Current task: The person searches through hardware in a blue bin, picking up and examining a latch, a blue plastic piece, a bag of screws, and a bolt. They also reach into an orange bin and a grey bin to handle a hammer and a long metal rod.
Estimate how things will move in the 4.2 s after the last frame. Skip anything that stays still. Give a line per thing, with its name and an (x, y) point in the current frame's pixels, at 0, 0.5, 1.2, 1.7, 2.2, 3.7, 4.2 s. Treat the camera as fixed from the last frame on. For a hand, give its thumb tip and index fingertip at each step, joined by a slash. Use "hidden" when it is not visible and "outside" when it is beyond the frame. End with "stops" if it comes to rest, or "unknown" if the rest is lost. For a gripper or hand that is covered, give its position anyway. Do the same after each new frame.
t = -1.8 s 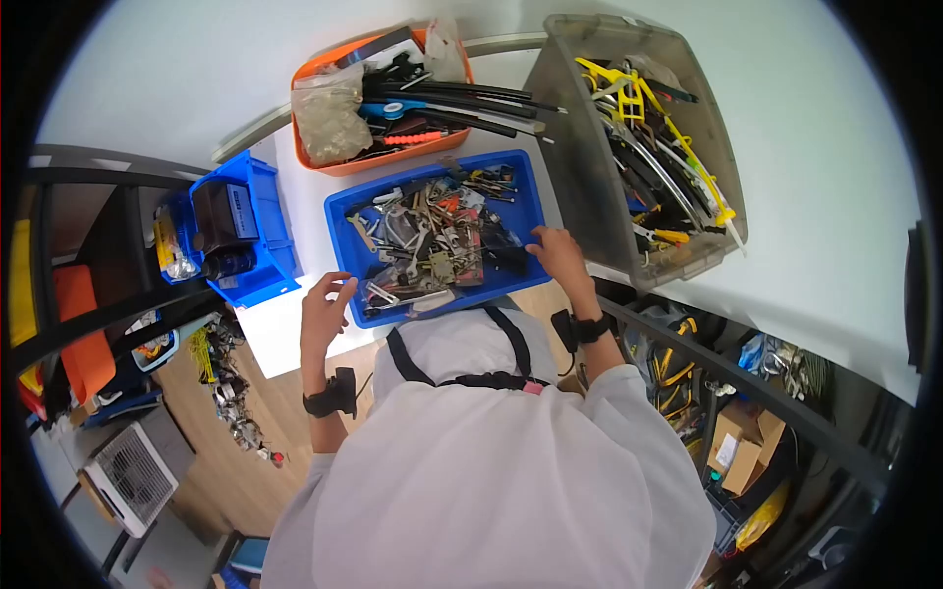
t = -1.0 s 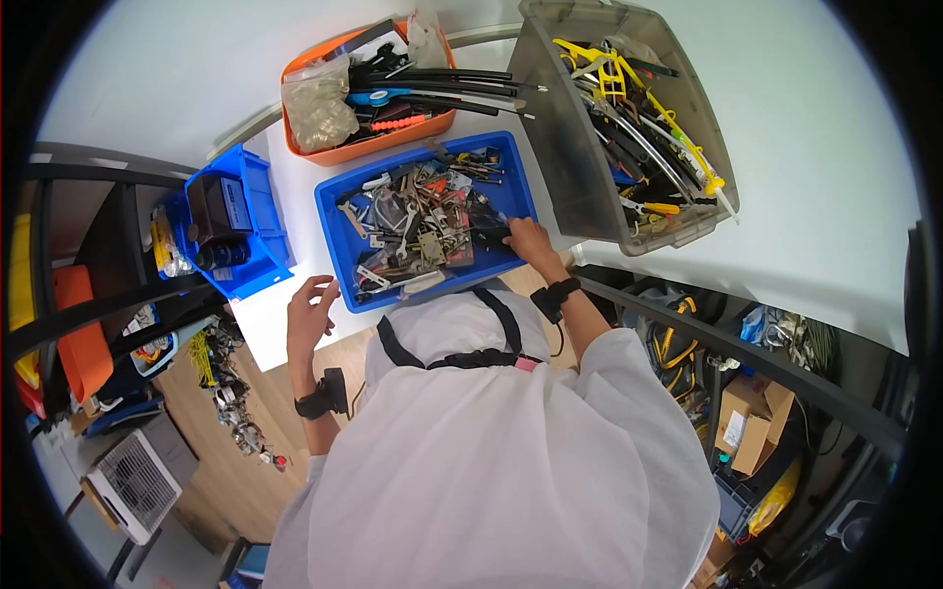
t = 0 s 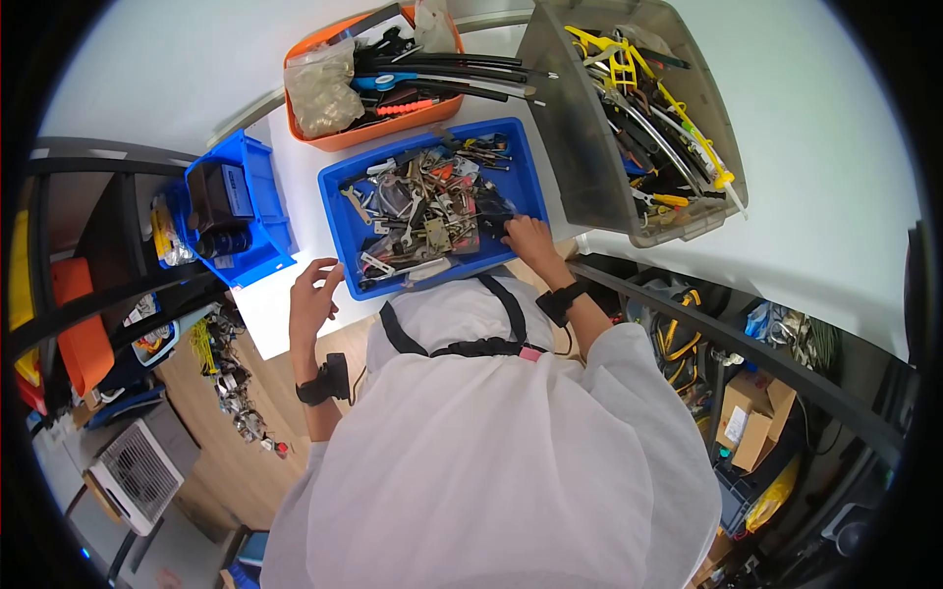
metal latch in red blister pack: (464, 222) (465, 221) (478, 209) (446, 209) (419, 216) hidden hidden
left hand: (341, 266)/(337, 262) (337, 270)/(334, 266) (340, 267)/(336, 263) (377, 230)/(381, 223) (375, 213)/(379, 208) (320, 213)/(328, 211) (326, 209)/(336, 208)
right hand: (505, 240)/(511, 230) (471, 242)/(484, 243) (490, 221)/(492, 223) (488, 240)/(487, 236) (476, 247)/(474, 240) (393, 21)/(396, 22) (408, 22)/(409, 21)

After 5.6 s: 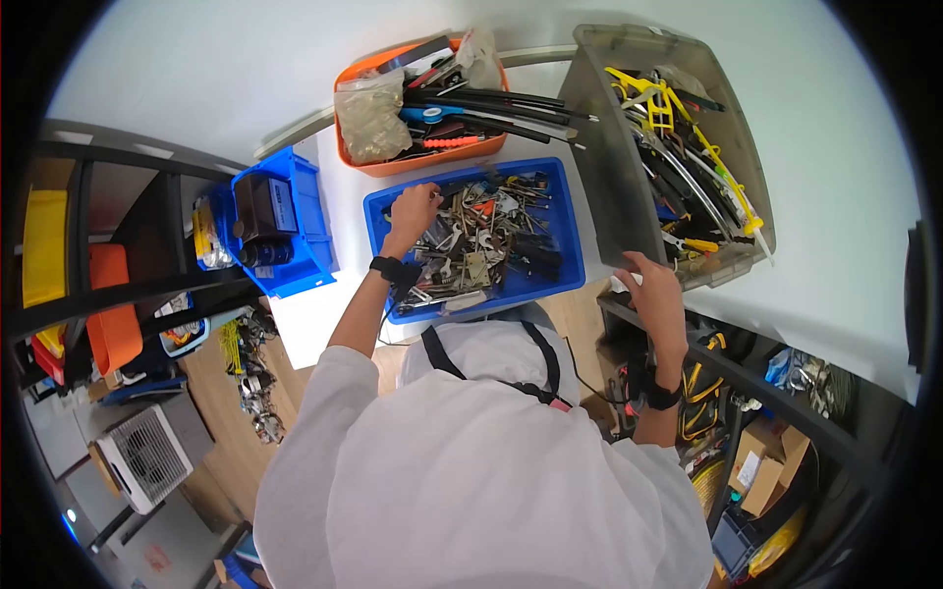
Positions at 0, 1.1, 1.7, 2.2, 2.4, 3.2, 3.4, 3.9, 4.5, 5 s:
metal hinge plate with holes: hidden hidden hidden (460, 194) (454, 228) (478, 276) (466, 237) hidden hidden hidden
left hand: (439, 202)/(434, 192) (448, 188)/(446, 186) (445, 187)/(445, 186) (443, 202)/(445, 193) (433, 239)/(440, 229) (452, 283)/(462, 271) (423, 260)/(434, 251) (369, 279)/(374, 269) (357, 266)/(363, 260) (375, 265)/(378, 259)
right hand: (620, 272)/(628, 257) (623, 310)/(632, 299) (625, 309)/(634, 297) (608, 292)/(614, 276) (565, 279)/(564, 247) (506, 272)/(487, 246) (490, 226)/(481, 215) (435, 55)/(451, 64) (440, 43)/(452, 49) (482, 83)/(491, 86)

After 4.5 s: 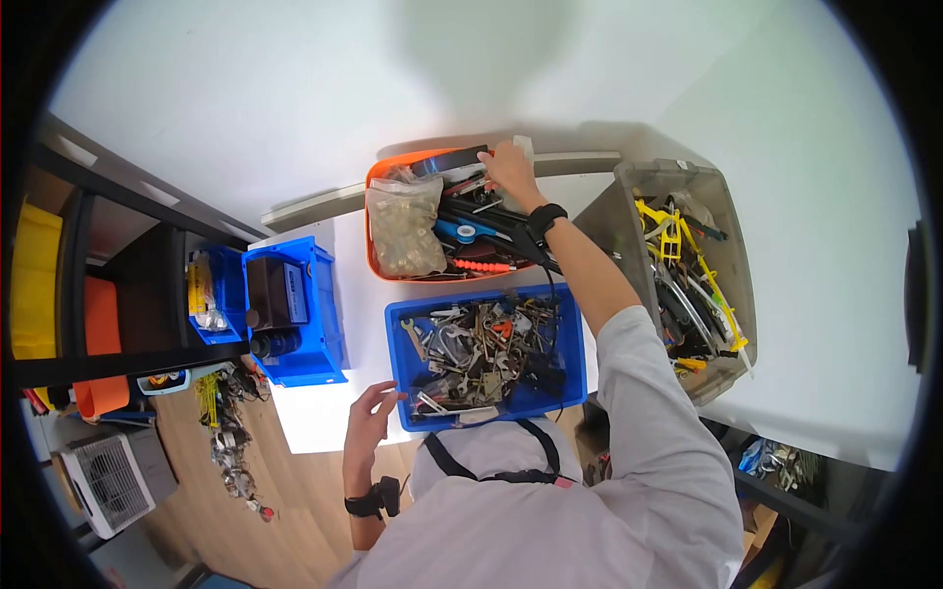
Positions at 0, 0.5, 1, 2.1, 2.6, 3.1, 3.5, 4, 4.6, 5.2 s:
small blue plastic piece: hidden hidden hidden (563, 315) (565, 428) (519, 424) (508, 404) (516, 342) hidden hidden
left hand: (394, 393)/(396, 384) (413, 394)/(411, 384) (430, 401)/(426, 389) (440, 387)/(434, 373) (533, 434)/(546, 418) (497, 421)/(505, 413) (491, 404)/(493, 392) (463, 409)/(452, 380) (429, 416)/(413, 391) (430, 415)/(417, 392)
right hand: (483, 155)/(493, 162) (540, 232)/(542, 231) (578, 331)/(581, 324) (555, 322)/(561, 311) (582, 438)/(554, 409) (548, 437)/(534, 407) (530, 418)/(524, 390) (533, 341)/(527, 331) (505, 259)/(514, 239) (503, 256)/(510, 252)

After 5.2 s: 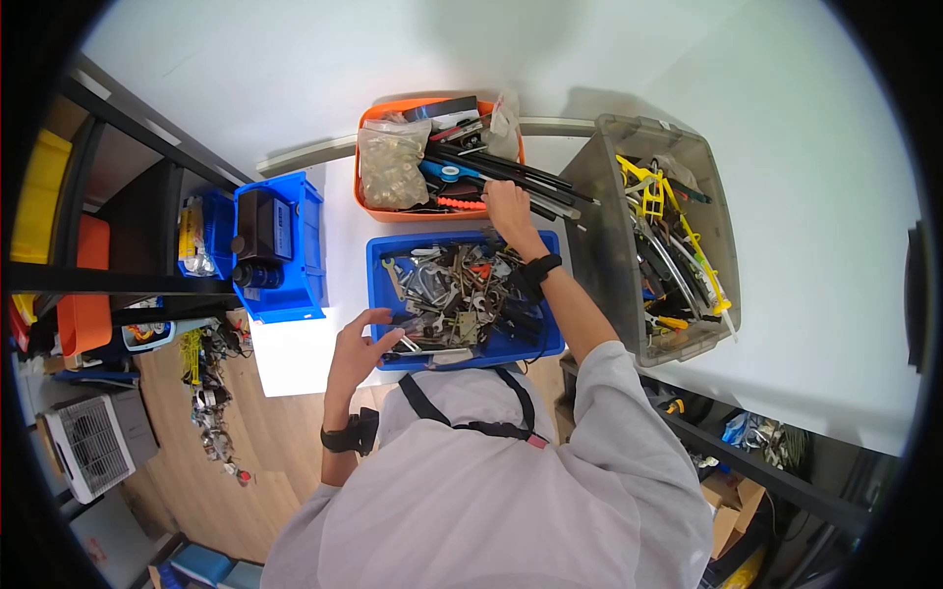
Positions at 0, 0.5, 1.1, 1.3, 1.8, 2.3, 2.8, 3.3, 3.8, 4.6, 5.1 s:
small clear plastic box of screws: hidden hidden hidden hidden hidden hidden hidden (525, 292) (508, 293) (433, 203) hidden
left hand: (399, 333)/(389, 313) (398, 332)/(388, 315) (390, 329)/(381, 314) (391, 328)/(381, 314) (397, 333)/(387, 319) (401, 334)/(389, 318) (407, 339)/(396, 319) (409, 341)/(398, 321) (471, 327)/(467, 310) (421, 220)/(414, 218) (440, 186)/(431, 187)
right hand: (484, 195)/(491, 191) (494, 196)/(488, 185) (530, 281)/(534, 272) (531, 311)/(535, 295) (520, 319)/(527, 299) (512, 312)/(520, 301) (515, 305)/(521, 302) (527, 287)/(529, 287) (534, 270)/(524, 276) (567, 318)/(557, 320) (597, 340)/(584, 343)

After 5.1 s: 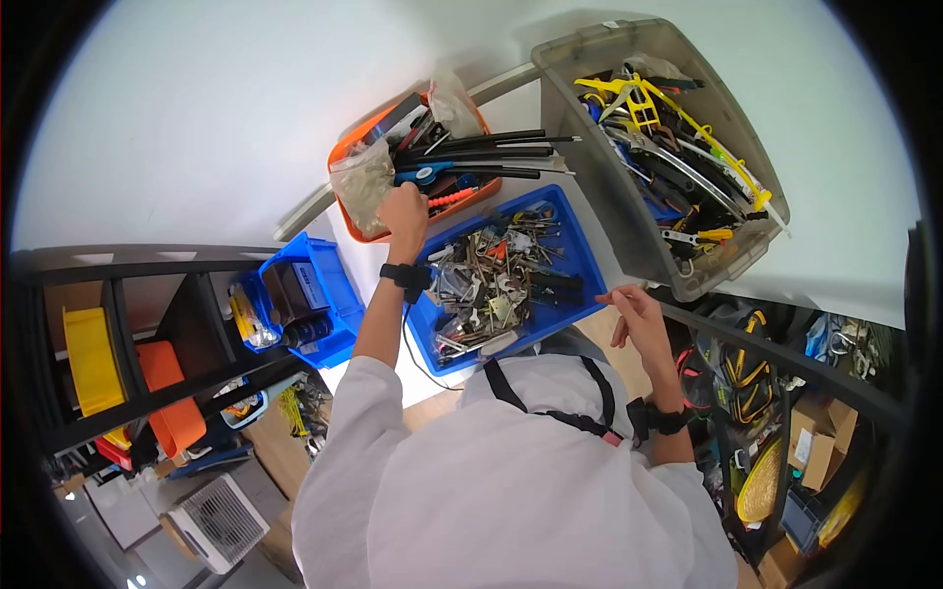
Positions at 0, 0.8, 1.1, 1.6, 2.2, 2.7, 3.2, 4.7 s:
left hand: (417, 194)/(410, 198) (401, 193)/(396, 201) (407, 184)/(401, 186) (411, 188)/(404, 190) (408, 218)/(399, 228) (359, 353)/(359, 356) (356, 372)/(360, 375) (469, 285)/(465, 281)
right hand: (618, 292)/(608, 298) (622, 287)/(613, 291) (623, 287)/(614, 293) (628, 285)/(619, 291) (589, 283)/(592, 277) (551, 243)/(554, 238) (558, 237)/(559, 233) (500, 270)/(500, 264)

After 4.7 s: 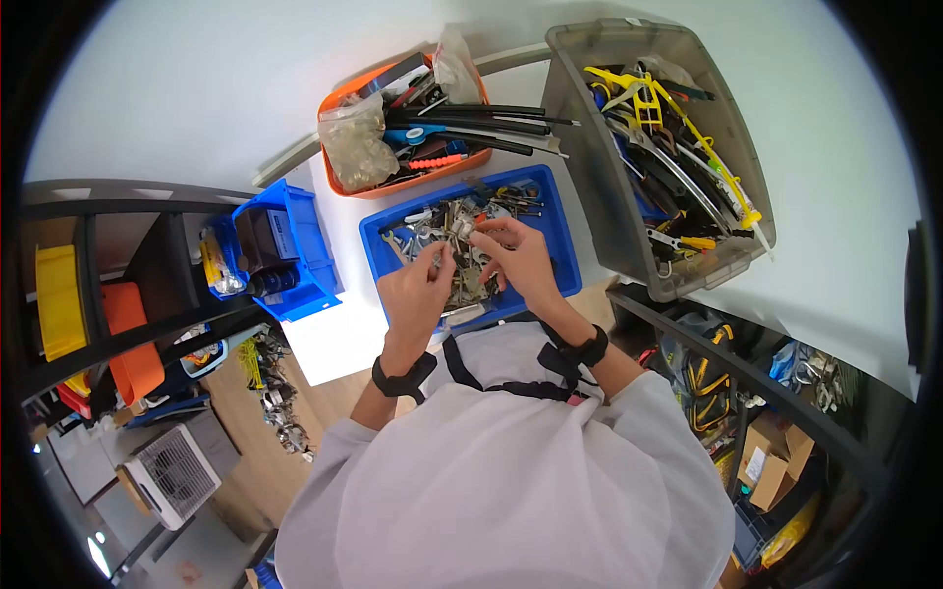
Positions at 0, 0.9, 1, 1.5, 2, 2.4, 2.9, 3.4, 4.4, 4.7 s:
left hand: (446, 251)/(442, 246) (393, 146)/(386, 152) (397, 149)/(391, 155) (401, 150)/(395, 156) (395, 145)/(390, 154) (392, 133)/(385, 141) (386, 126)/(382, 128) (392, 131)/(383, 134) (395, 147)/(389, 143) (400, 151)/(397, 152)
right hand: (479, 240)/(480, 234) (539, 242)/(535, 244) (540, 241)/(536, 243) (548, 241)/(544, 242) (549, 240)/(546, 242) (548, 241)/(545, 241) (554, 242)/(552, 242) (556, 245)/(554, 244) (565, 252)/(562, 249) (564, 252)/(562, 250)

